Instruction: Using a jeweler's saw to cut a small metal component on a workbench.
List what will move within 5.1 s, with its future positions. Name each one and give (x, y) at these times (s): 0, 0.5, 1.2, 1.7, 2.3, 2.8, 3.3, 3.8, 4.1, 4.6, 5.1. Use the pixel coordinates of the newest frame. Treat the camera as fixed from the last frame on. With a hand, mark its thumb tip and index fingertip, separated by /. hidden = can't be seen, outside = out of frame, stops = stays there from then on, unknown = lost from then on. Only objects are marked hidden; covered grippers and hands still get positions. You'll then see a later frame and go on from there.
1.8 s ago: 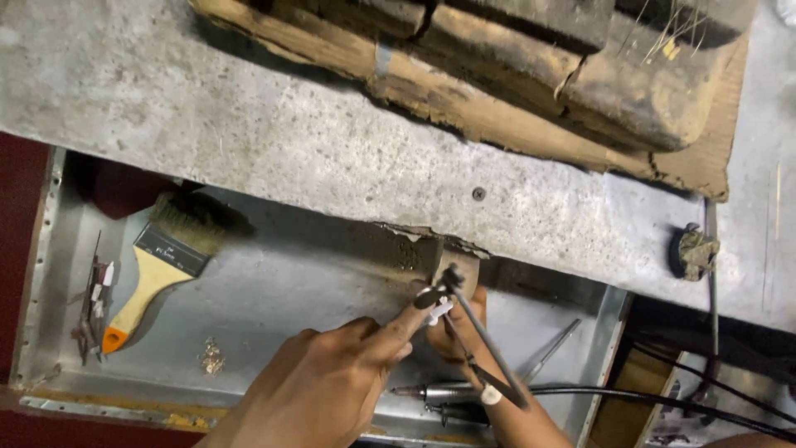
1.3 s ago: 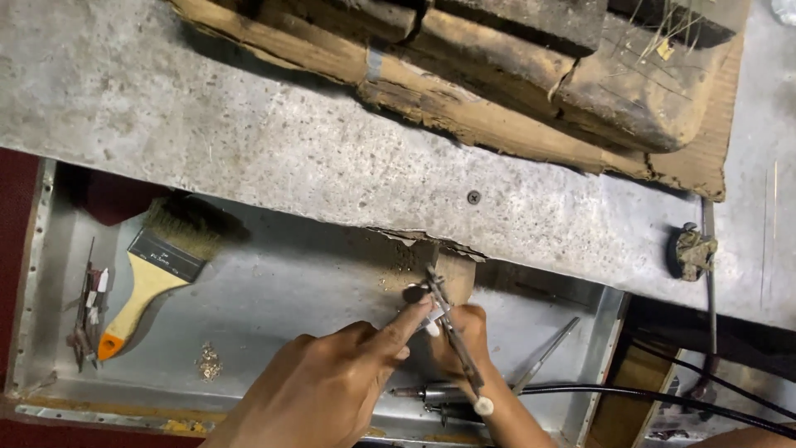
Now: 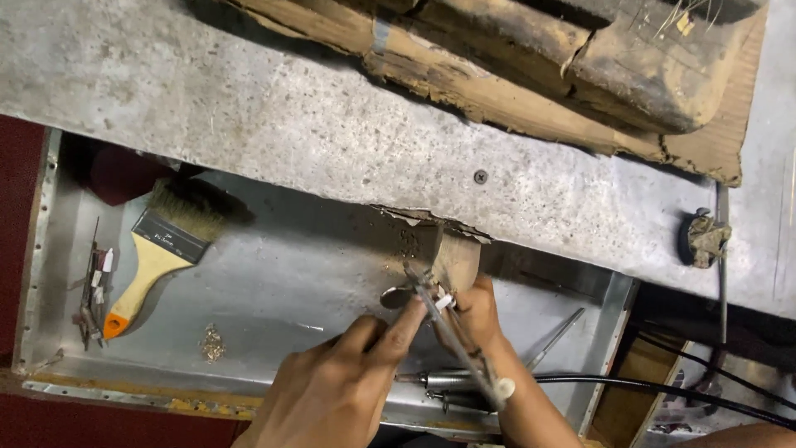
jeweler's saw: (455, 339) (477, 314) (484, 311) (476, 329) (471, 325) (464, 322) (448, 335) (448, 327) (443, 323) (487, 303) (484, 288)
red-handled pliers: (412, 325) (409, 316) (411, 315) (409, 313) (412, 314) (409, 313) (411, 311) (411, 314) (413, 308) (404, 330) (404, 313)
left hand: (386, 372)/(417, 299) (375, 350)/(423, 293) (392, 348)/(428, 280) (382, 347)/(425, 294) (384, 347)/(424, 287) (375, 345)/(423, 283) (370, 357)/(423, 290) (378, 352)/(421, 286) (375, 354)/(424, 284) (353, 370)/(410, 305) (370, 346)/(413, 289)
right hand: (426, 303)/(432, 314) (429, 291)/(460, 306) (437, 297)/(428, 280) (437, 293)/(466, 313) (446, 308)/(461, 327) (451, 300)/(458, 320) (444, 289)/(461, 307) (447, 304)/(461, 315) (446, 293)/(466, 309) (433, 305)/(437, 320) (458, 288)/(438, 278)

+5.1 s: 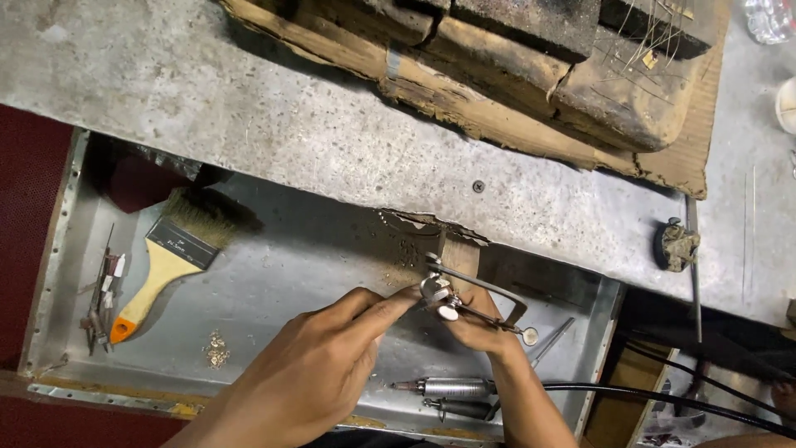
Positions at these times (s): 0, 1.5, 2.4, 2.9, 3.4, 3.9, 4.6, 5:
jeweler's saw: (479, 296) (481, 315) (477, 313) (484, 319) (473, 319) (458, 312) outside (731, 321)
red-handled pliers: (407, 311) (406, 311) (406, 305) (404, 307) (409, 305) (411, 295) (318, 323) (291, 350)
left hand: (375, 342)/(415, 289) (382, 334)/(419, 282) (377, 334)/(418, 294) (388, 329)/(423, 285) (389, 329)/(423, 279) (380, 325)/(426, 281) (319, 345)/(332, 293) (296, 361)/(297, 325)
right hand: (454, 296)/(434, 286) (449, 309)/(444, 308) (443, 302)/(465, 316) (444, 314)/(432, 314) (441, 309)/(457, 300) (433, 296)/(451, 311) (619, 336)/(589, 335) (646, 324)/(601, 340)

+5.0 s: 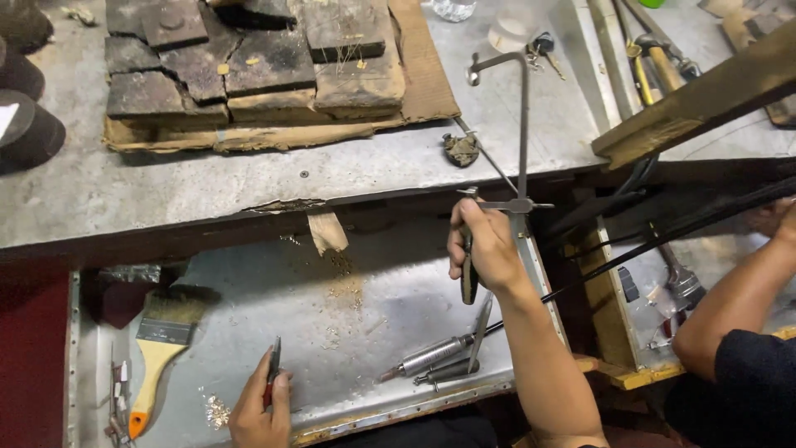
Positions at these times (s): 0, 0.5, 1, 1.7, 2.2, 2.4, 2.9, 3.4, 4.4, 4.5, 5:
jeweler's saw: (504, 168) (503, 178) (488, 233) (425, 286) (419, 287) (404, 284) (406, 289) (389, 272) (388, 300) (388, 310) (414, 286)
red-handled pliers: (272, 371) (279, 374) (280, 373) (283, 384) (288, 388) (283, 383) (306, 330) (311, 307) (304, 285) (308, 286) (311, 314)
left hand: (279, 377)/(270, 350) (288, 381)/(277, 353) (289, 384)/(279, 350) (293, 396)/(289, 363) (295, 395)/(289, 363) (293, 393)/(288, 356) (306, 342)/(323, 314) (304, 322)/(323, 282) (314, 292)/(332, 285) (319, 296)/(337, 287) (313, 325)/(331, 288)
right hand: (464, 201)/(454, 230) (462, 205)/(454, 237) (437, 274)/(416, 271) (403, 330)/(397, 336) (392, 321)/(405, 339) (366, 316)/(388, 334) (360, 309)/(391, 316) (355, 297)/(378, 308) (344, 327)/(362, 341) (344, 327)/(360, 341) (361, 320)/(388, 327)

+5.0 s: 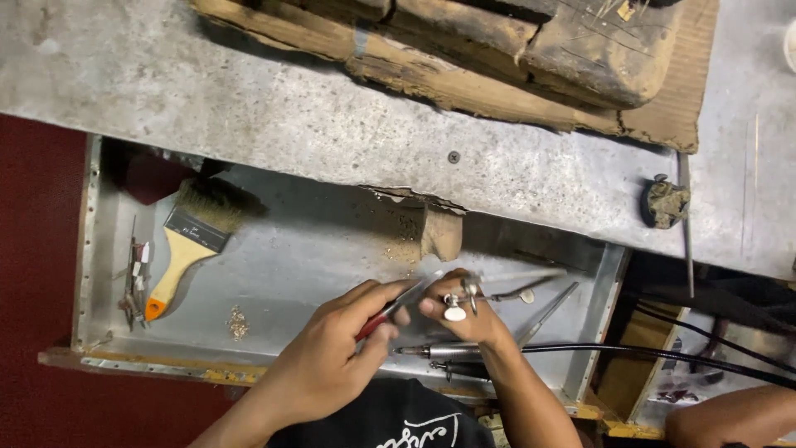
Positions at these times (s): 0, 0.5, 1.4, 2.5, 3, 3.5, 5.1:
jeweler's saw: (491, 292) (473, 252) (478, 267) (502, 280) (487, 269) (471, 261) (496, 299)
red-handled pliers: (388, 310) (390, 292) (396, 298) (411, 285) (400, 290) (390, 288) (399, 279)
left hand: (388, 328)/(418, 285) (374, 317)/(412, 272) (382, 323)/(421, 275) (395, 308)/(430, 258) (386, 316)/(419, 265) (382, 309)/(410, 262) (377, 300)/(411, 249)
right hand: (420, 302)/(442, 317) (414, 280)/(422, 295) (419, 288)/(428, 301) (428, 285)/(426, 289) (422, 281)/(436, 297) (413, 277)/(421, 290) (458, 280)/(460, 274)

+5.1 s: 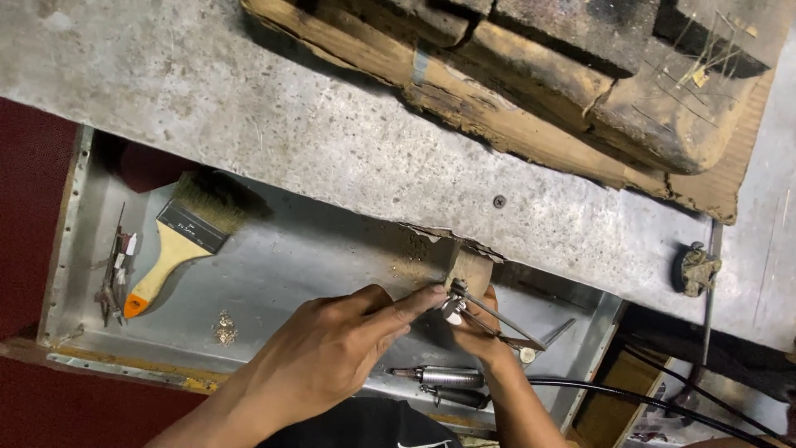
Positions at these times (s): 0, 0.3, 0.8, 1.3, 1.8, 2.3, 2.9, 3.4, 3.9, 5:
jeweler's saw: (491, 324) (495, 321) (495, 321) (485, 325) (477, 328) (456, 330) (446, 325) (435, 321) (470, 305) (482, 310)
left hand: (393, 335)/(438, 288) (393, 342)/(440, 289) (403, 344)/(443, 288) (407, 341)/(437, 289) (409, 342)/(447, 281) (386, 347)/(447, 283) (398, 348)/(441, 280) (401, 342)/(443, 281) (402, 352)/(427, 300) (404, 342)/(429, 297)
right hand: (455, 300)/(458, 294) (443, 305)/(436, 309) (457, 298)/(449, 304) (452, 304)/(443, 294) (450, 303)/(444, 312) (456, 298)/(452, 313) (447, 316)/(441, 316) (436, 287)/(442, 290) (443, 304)/(436, 312) (460, 280)/(466, 283)

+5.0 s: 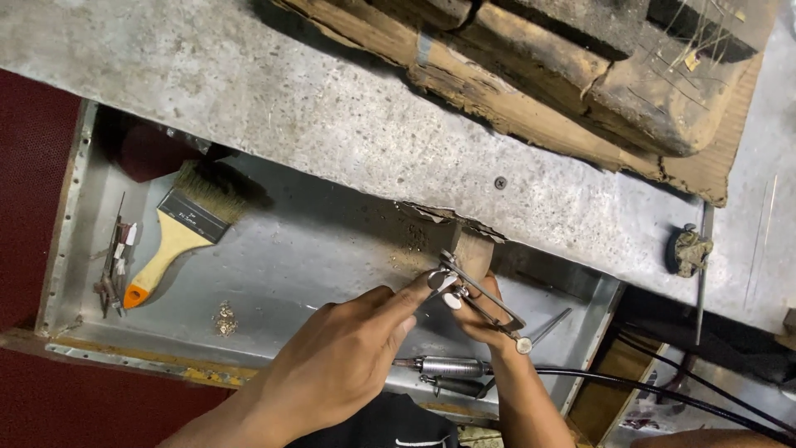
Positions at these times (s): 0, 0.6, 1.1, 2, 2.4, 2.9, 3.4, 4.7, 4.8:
jeweler's saw: (480, 302) (464, 307) (442, 314) (437, 317) (438, 307) (487, 276) (491, 278) (478, 295) (477, 300)
left hand: (408, 324)/(432, 281) (409, 325)/(441, 268) (405, 327)/(437, 265) (403, 331)/(438, 264) (411, 325)/(438, 266) (390, 332)/(422, 284) (403, 325)/(437, 279) (410, 323)/(432, 287) (412, 323)/(439, 283)
right hand: (458, 273)/(464, 276) (446, 289)/(453, 305) (441, 285)/(443, 289) (449, 294)/(445, 301) (443, 292)/(440, 290) (430, 295)/(441, 304) (434, 296)/(442, 305) (440, 290)/(432, 289) (446, 298)/(453, 309)

